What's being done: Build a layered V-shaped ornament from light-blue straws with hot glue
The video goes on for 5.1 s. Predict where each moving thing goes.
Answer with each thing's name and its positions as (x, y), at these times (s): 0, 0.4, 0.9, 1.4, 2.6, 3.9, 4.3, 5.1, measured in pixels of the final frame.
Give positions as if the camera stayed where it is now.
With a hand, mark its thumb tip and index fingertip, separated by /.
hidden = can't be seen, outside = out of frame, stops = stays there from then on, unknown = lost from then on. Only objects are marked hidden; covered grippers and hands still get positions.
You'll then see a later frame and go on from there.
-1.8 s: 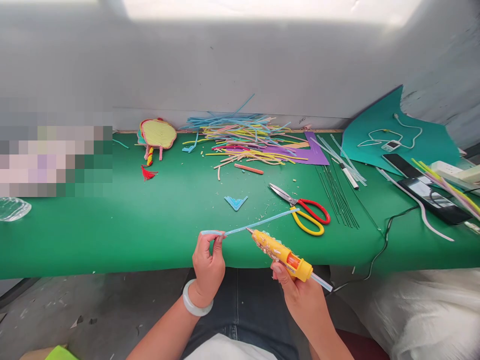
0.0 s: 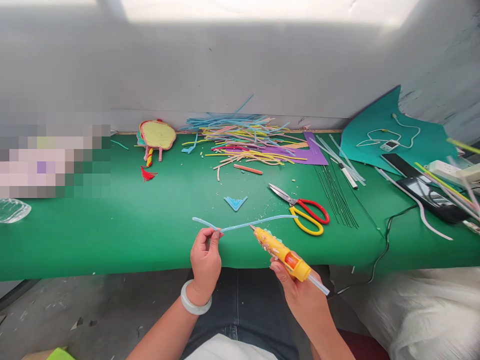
yellow hot glue gun: (283, 254) (293, 236) (309, 174) (297, 179) stops
long bent light-blue straw: (245, 225) (235, 212) (240, 205) (246, 201) (251, 197) stops
left hand: (216, 231)/(217, 234) (211, 223)/(211, 226) (217, 219)/(217, 222) (226, 214)/(224, 219) (234, 217)/(231, 215) (247, 236)/(247, 219) (249, 235)/(246, 214) (250, 235)/(245, 212)
right hand: (273, 260)/(271, 266) (284, 241)/(279, 243) (301, 172)/(299, 184) (297, 172)/(304, 178) (256, 183)/(259, 193) (255, 186)/(259, 193) (256, 186)/(259, 192) (255, 185)/(260, 188)

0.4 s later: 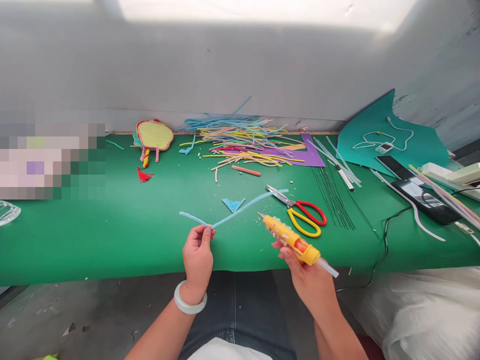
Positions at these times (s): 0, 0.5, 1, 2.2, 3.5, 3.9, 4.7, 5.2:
yellow hot glue gun: (291, 239) (306, 176) (295, 180) stops
long bent light-blue straw: (233, 214) (238, 207) (244, 203) (249, 199) stops
left hand: (209, 226)/(209, 229) (215, 222)/(215, 224) (224, 217)/(222, 222) (232, 220)/(230, 217) (245, 238)/(245, 221) (247, 237)/(244, 217) (248, 238)/(243, 214) (241, 223)/(239, 206)
right hand: (283, 244)/(278, 246) (299, 175)/(297, 186) (295, 174)/(302, 180) (255, 186)/(257, 195) (254, 188)/(257, 194) (254, 188)/(257, 194) (253, 187)/(258, 190) (252, 191)/(254, 192)

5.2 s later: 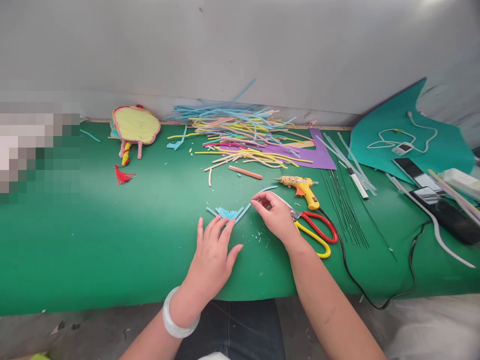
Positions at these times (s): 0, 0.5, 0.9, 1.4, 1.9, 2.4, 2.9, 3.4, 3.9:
long bent light-blue straw: (246, 209) (245, 209) (240, 215) stops
left hand: (236, 244)/(235, 222) (208, 219)/(214, 205) (207, 214)/(212, 207) (206, 209)/(208, 210) (207, 208)/(209, 211) (209, 208)/(213, 207) (209, 205)/(212, 208) (209, 205)/(213, 207) (206, 200)/(211, 189)
right hand: (251, 201)/(253, 202) (236, 209)/(232, 201) (230, 233)/(228, 211) (230, 230)/(229, 213) stops

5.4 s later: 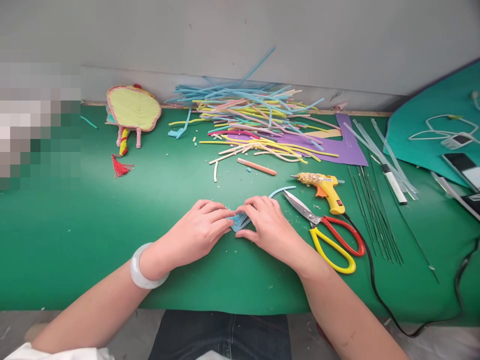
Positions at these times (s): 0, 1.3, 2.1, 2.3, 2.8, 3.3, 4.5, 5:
long bent light-blue straw: (249, 219) (257, 211) (255, 207) (255, 205) (254, 204) (254, 207) stops
left hand: (229, 229)/(234, 226) (236, 228)/(241, 221) (235, 226)/(241, 221) (235, 226)/(242, 221) (235, 227)/(240, 223) (235, 227)/(241, 221) (234, 226)/(244, 214) (234, 226)/(244, 214)
right hand: (238, 234)/(238, 214) (267, 204)/(260, 204) (263, 202)/(257, 201) (261, 202)/(257, 199) (261, 202)/(259, 201) (255, 215)/(258, 210) (257, 214)/(256, 212) (254, 215)/(249, 213)

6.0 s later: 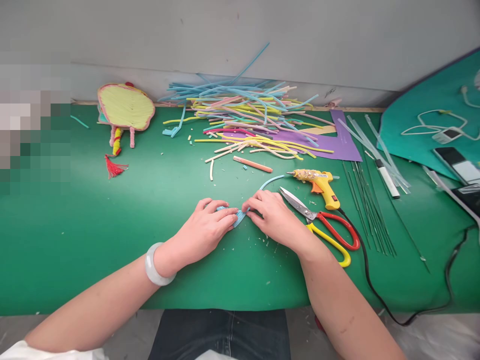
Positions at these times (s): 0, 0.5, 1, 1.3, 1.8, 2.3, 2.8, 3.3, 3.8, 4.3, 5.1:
left hand: (231, 225)/(236, 222) (231, 224)/(236, 223) (231, 224)/(236, 217) (213, 206)/(216, 203) (207, 201)/(208, 204) (208, 202)/(208, 205) (209, 202)/(207, 205) (208, 201)/(206, 204) (209, 201)/(208, 206) (213, 209)/(205, 204) (214, 207)/(204, 206)
right hand: (250, 211)/(244, 214) (250, 211)/(244, 214) (249, 212)/(244, 213) (243, 214)/(240, 206) (232, 228)/(232, 217) (233, 226)/(233, 217) (232, 226)/(233, 216) (232, 229)/(231, 216) (232, 228)/(231, 217) (230, 228)/(224, 213) (230, 229)/(223, 216)

